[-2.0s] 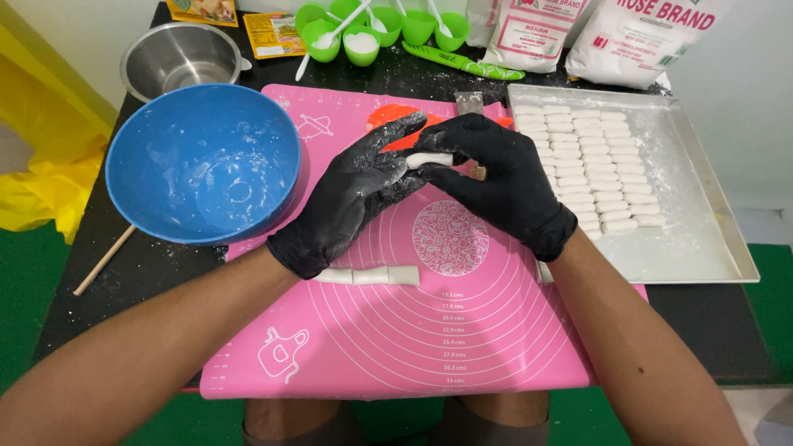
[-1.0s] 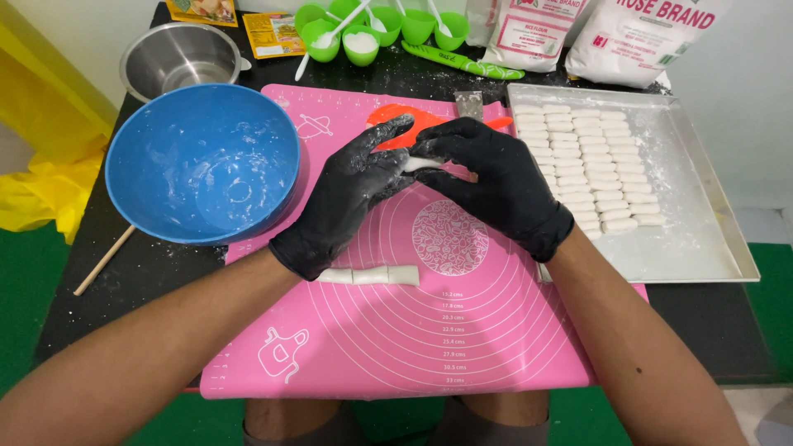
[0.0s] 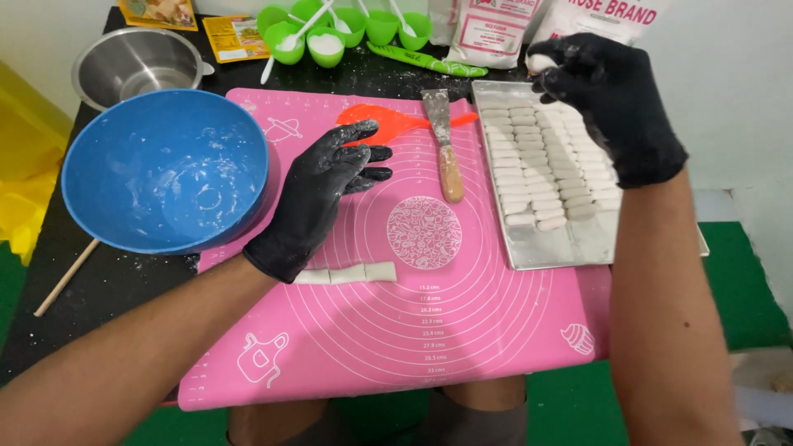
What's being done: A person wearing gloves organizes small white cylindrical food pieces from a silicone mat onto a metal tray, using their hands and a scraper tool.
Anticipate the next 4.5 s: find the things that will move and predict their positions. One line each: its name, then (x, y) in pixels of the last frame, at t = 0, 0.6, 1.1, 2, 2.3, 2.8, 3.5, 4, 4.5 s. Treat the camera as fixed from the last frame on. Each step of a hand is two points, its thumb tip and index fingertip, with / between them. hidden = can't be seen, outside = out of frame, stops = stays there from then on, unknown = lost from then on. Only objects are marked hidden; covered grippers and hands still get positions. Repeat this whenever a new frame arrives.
white cylindrical dough piece: (540, 63) (532, 226) (526, 231) (514, 230) (514, 230) hidden hidden hidden hidden
metal scraper with wooden handle: (445, 146) (445, 146) (445, 146) (436, 143) (422, 103) (408, 154) (398, 169) (388, 186) (387, 194)
left hand: (361, 153)/(375, 128) (362, 151)/(375, 126) (361, 150)/(376, 127) (366, 150)/(367, 128) (358, 142)/(354, 115) (386, 158)/(378, 133) (369, 142)/(371, 134) (371, 144)/(366, 130) (374, 142)/(373, 132)
right hand: (536, 80)/(538, 53) (528, 244)/(517, 217) (532, 244)/(519, 220) (459, 171)/(436, 153) (426, 124)/(428, 91) (402, 154)/(406, 108) (384, 182)/(388, 147) (363, 201)/(374, 180) (362, 209)/(369, 183)

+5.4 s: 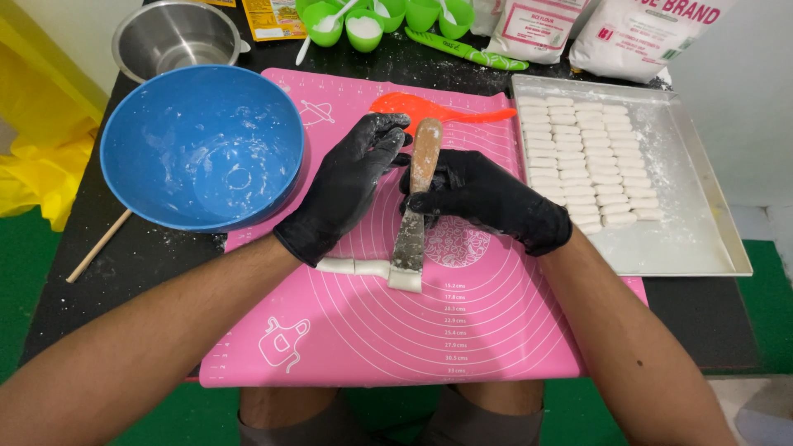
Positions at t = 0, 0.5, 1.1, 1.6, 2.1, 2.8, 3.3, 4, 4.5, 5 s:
metal scraper with wooden handle: (418, 196) (414, 211) (435, 178) (424, 216) (463, 137) (487, 108) (457, 142) (474, 131) (485, 122) (483, 125)
white cylindrical dough piece: (405, 280) (404, 292) (412, 260) (422, 292) (416, 211) (408, 144) (402, 143) stops
left hand: (408, 129)/(406, 117) (405, 131)/(405, 121) (401, 131)/(404, 120) (400, 130)/(405, 118) (411, 135)/(412, 126) (410, 148)/(397, 118) (413, 151)/(401, 119) (414, 147)/(404, 117) (418, 149)/(406, 108) (415, 154)/(403, 114)
right hand: (405, 207)/(404, 183) (410, 222)/(400, 201) (413, 183)/(412, 156) (418, 221)/(409, 205) (457, 128)/(453, 109) (472, 107)/(494, 85) (433, 147)/(451, 120) (451, 138)/(474, 107) (465, 122)/(486, 98) (464, 126)/(483, 103)

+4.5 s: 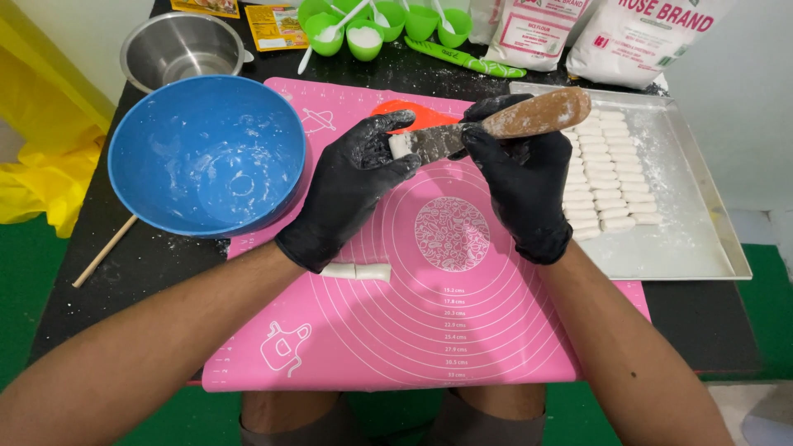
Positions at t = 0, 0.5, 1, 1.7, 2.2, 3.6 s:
metal scraper with wooden handle: (483, 130) (481, 133) (476, 137) (475, 135) (498, 121) (490, 128)
left hand: (418, 156)/(406, 116) (415, 161)/(403, 123) (407, 145)/(397, 113) (400, 149)/(395, 121) (397, 156)/(407, 126) (410, 159)/(420, 126)
right hand: (464, 130)/(484, 106) (463, 134)/(481, 111) (453, 140)/(478, 111) (455, 138)/(471, 115) (485, 116)/(482, 109) (392, 192)/(418, 155)

